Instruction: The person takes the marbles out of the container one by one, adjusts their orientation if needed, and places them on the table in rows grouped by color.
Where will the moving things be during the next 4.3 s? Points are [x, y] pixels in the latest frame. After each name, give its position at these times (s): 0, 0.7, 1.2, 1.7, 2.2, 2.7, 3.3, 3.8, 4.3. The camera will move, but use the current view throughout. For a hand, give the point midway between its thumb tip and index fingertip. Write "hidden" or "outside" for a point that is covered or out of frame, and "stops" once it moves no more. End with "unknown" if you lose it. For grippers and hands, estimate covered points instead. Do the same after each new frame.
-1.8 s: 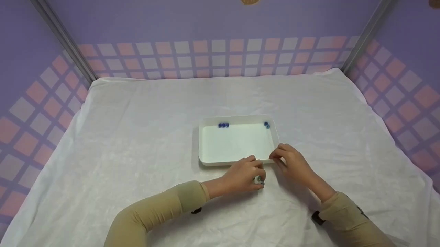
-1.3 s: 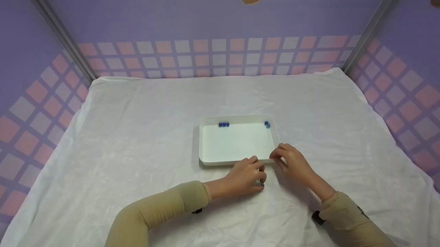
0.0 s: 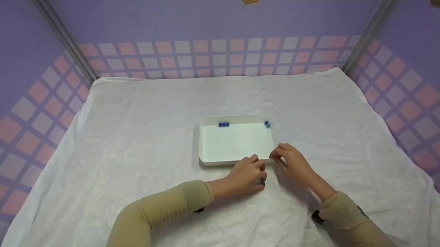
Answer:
left hand: [262, 180] [261, 181] [262, 180] [265, 180] [269, 166] [268, 139] [268, 115] [263, 109] [263, 115]

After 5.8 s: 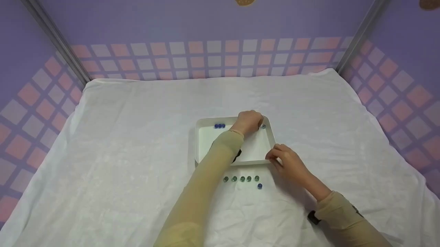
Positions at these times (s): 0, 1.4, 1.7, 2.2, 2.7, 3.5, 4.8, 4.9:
blue glass marble: hidden [253, 132] [255, 140] [250, 157] [250, 174] [252, 184] stops
left hand: [255, 123] [251, 130] [253, 138] [248, 155] [248, 172] [252, 183] stops

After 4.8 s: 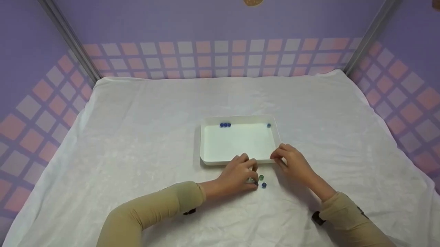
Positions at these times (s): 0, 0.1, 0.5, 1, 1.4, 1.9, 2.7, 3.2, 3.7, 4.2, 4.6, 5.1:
left hand: [255, 182] [256, 182] [255, 183] [255, 183] [257, 182] [256, 171] [238, 125] [230, 117] [224, 120] [221, 122] [217, 120] [214, 119]

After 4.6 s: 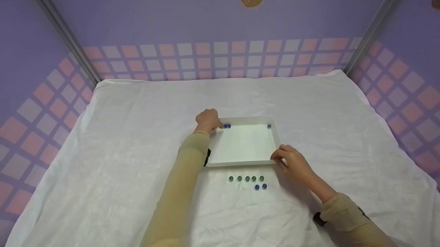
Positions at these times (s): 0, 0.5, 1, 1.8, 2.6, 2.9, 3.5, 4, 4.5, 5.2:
blue glass marble: hidden hidden hidden [225, 126] hidden hidden hidden hidden [225, 121] [230, 142]
left hand: [217, 121] [215, 120] [216, 116] [217, 117] [220, 117] [220, 117] [220, 117] [220, 117] [223, 120] [229, 140]

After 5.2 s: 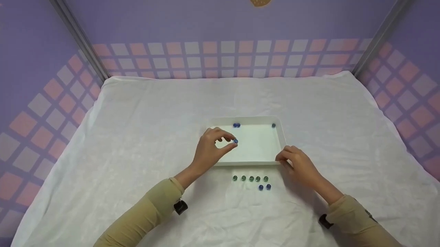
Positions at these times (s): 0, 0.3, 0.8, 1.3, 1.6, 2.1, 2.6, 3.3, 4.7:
blue glass marble: [235, 141] [242, 162] [247, 178] [254, 184] [253, 185] stops
left hand: [234, 140] [240, 160] [246, 175] [252, 181] [252, 182] [252, 184] [252, 184] [253, 184] [226, 137]

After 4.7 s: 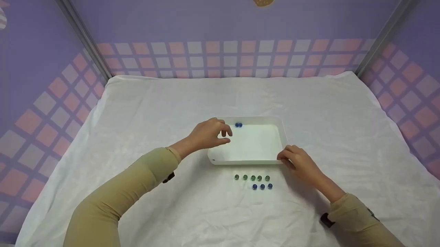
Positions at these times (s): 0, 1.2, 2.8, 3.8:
left hand: [228, 137] [214, 133] [215, 127] [219, 130]

